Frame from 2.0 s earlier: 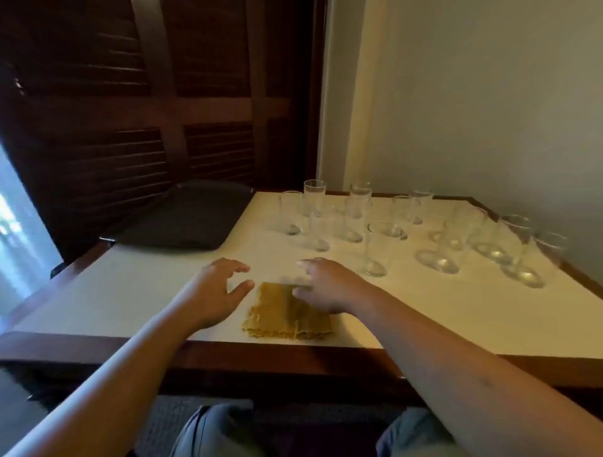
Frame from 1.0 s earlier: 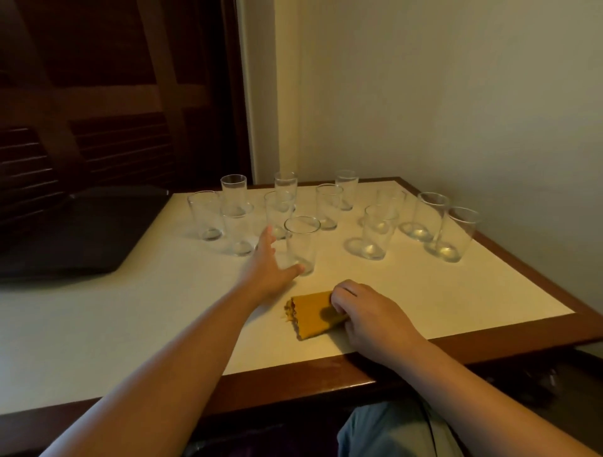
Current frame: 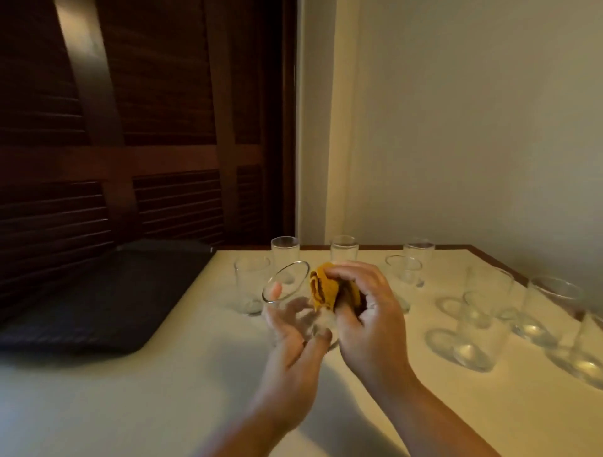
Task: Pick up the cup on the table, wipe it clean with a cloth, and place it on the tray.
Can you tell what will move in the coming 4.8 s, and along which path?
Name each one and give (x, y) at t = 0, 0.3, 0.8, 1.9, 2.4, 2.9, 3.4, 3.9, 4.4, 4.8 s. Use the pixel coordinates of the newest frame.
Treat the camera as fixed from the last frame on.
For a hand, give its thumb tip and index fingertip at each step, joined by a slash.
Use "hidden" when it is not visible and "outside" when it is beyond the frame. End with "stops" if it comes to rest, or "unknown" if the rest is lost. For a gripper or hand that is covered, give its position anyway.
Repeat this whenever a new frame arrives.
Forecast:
yellow cloth: (330, 288) (336, 299) (346, 301) (358, 293) (351, 296) (358, 295) (355, 298) stops
clear drinking glass: (300, 303) (305, 294) (297, 288) (306, 293) (313, 302) (310, 293) (311, 299) (312, 298) (312, 298) (314, 303)
left hand: (325, 328)/(289, 278) (348, 328)/(304, 284) (329, 335)/(299, 278) (332, 330)/(292, 276) (336, 332)/(307, 285) (332, 337)/(310, 277) (346, 334)/(313, 294) (344, 333)/(315, 292) (341, 341)/(304, 279) (332, 348)/(299, 275)
right hand: (338, 292)/(327, 270) (337, 308)/(340, 299) (340, 304)/(336, 268) (353, 302)/(346, 266) (343, 311)/(342, 266) (348, 306)/(347, 265) (346, 313)/(345, 270) stops

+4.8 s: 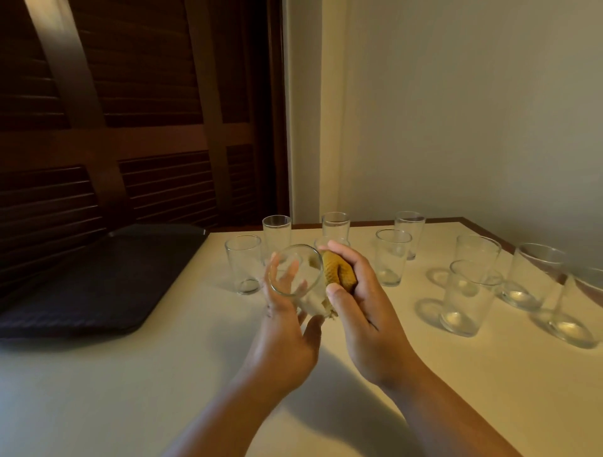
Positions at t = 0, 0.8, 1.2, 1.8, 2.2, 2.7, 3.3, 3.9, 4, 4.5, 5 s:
left hand: (322, 320)/(286, 251) (326, 312)/(293, 256) (327, 314)/(290, 267) (331, 311)/(300, 268) (326, 308)/(285, 253) (324, 324)/(284, 254) (322, 309)/(279, 250) (326, 313)/(282, 259) (322, 318)/(274, 255) (333, 313)/(287, 250) (328, 310)/(273, 244)

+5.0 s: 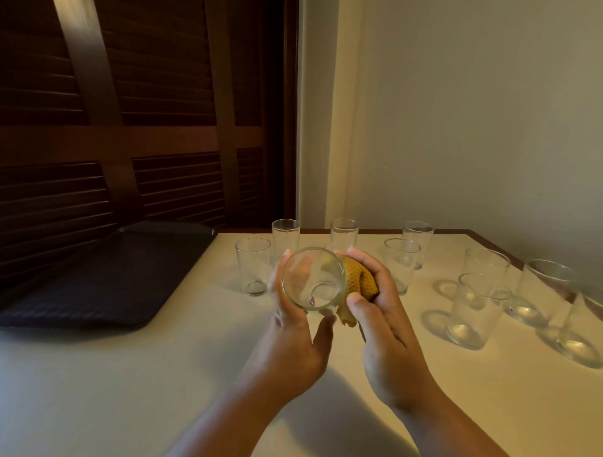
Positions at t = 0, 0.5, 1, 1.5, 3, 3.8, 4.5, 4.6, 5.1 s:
yellow cloth: (356, 282) (347, 286) (335, 318) (334, 315) (336, 321) (338, 315) (347, 307) (341, 310) (372, 285)
clear drinking glass: (315, 280) (310, 292) (318, 307) (319, 305) (307, 330) (306, 322) (320, 302) (314, 315) (327, 276)
left hand: (338, 316)/(287, 249) (314, 316)/(306, 265) (306, 304)/(310, 273) (306, 301)/(300, 273) (309, 343)/(302, 307) (306, 326)/(300, 291) (309, 309)/(305, 269) (303, 321)/(302, 277) (286, 267)/(314, 293)
right hand: (352, 297)/(345, 253) (357, 288)/(342, 247) (330, 298)/(324, 326) (326, 301)/(327, 325) (322, 320)/(312, 305) (324, 312)/(314, 289) (331, 302)/(323, 302) (326, 308)/(319, 282) (357, 284)/(370, 247)

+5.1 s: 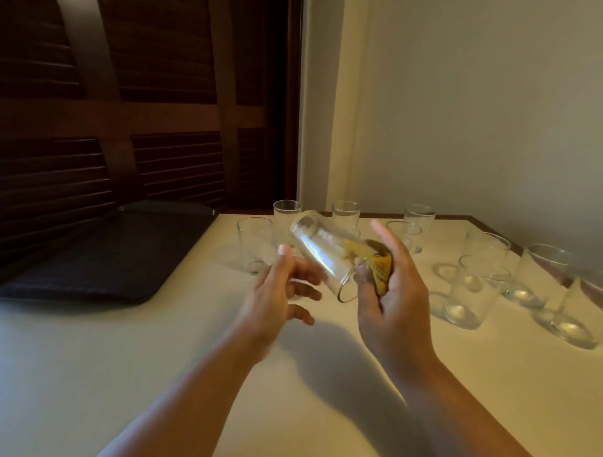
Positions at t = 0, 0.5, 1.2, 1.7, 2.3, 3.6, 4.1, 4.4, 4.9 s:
yellow cloth: (374, 262) (375, 258) (323, 260) (163, 280) (153, 277) (114, 367) (289, 345) (353, 323) (341, 307)
clear drinking glass: (329, 254) (294, 257) (293, 275) (57, 230) (170, 197) (179, 234) stops
clear drinking glass: (294, 259) (294, 259) (294, 259) (294, 259) (294, 259) (294, 259) (294, 259) (294, 259) (285, 293)
black plastic tray: (111, 253) (111, 253) (111, 253) (111, 253) (111, 253) (79, 309) (86, 312) stops
left hand: (289, 243)/(316, 271) (318, 276)/(289, 246) (313, 297)/(291, 258) (109, 234)/(84, 231) (191, 211)/(175, 201) (56, 331)/(26, 307) (230, 308)/(226, 286) (313, 273)/(266, 250) (299, 298)/(287, 283)
right hand: (359, 260)/(373, 224) (370, 255)/(378, 241) (329, 275)/(324, 242) (161, 281)/(154, 267) (134, 281)/(146, 278) (76, 393)/(105, 369) (261, 359)/(281, 311) (346, 333)/(358, 311) (336, 315)/(330, 293)

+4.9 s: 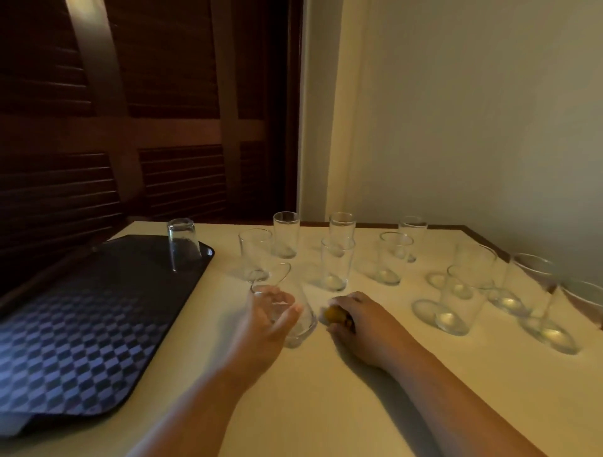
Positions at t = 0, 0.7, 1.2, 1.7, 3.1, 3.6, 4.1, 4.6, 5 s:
yellow cloth: (337, 315) (332, 266) (322, 271) (331, 273) (335, 274) (340, 269) (336, 272) (328, 273) (329, 273)
clear drinking glass: (285, 302) (305, 287) (294, 278) (297, 279) (300, 275) (308, 285) (301, 270) (297, 275) (299, 279)
left hand: (298, 306)/(286, 292) (327, 310)/(298, 266) (313, 307)/(285, 261) (314, 311)/(294, 264) (322, 307)/(292, 261) (333, 313)/(308, 269) (318, 302)/(290, 254) (314, 311)/(290, 260) (326, 306)/(298, 270)
right hand: (333, 322)/(327, 301) (331, 275)/(327, 247) (322, 282)/(317, 249) (327, 280)/(320, 248) (330, 279)/(328, 248) (337, 276)/(334, 245) (331, 277)/(329, 246) (325, 282)/(324, 249) (326, 284)/(322, 249)

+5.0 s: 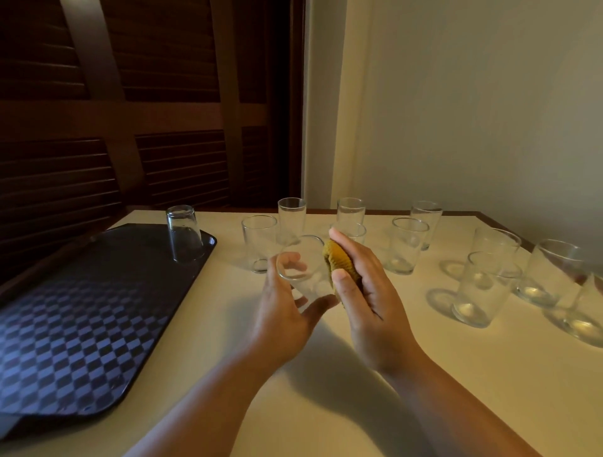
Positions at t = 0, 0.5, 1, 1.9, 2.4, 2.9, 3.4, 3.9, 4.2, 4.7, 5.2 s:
clear drinking glass: (307, 269) (309, 263) (310, 270) (310, 263) (305, 266) (308, 268) (301, 257) (309, 268) (298, 263) (298, 265) (295, 260)
left hand: (337, 297)/(306, 258) (336, 300)/(299, 243) (331, 308)/(306, 254) (328, 301)/(296, 240) (334, 301)/(309, 255) (340, 302)/(310, 257) (327, 295)/(286, 242) (325, 305)/(300, 244) (332, 296)/(285, 242) (326, 304)/(281, 245) (320, 295)/(284, 245)

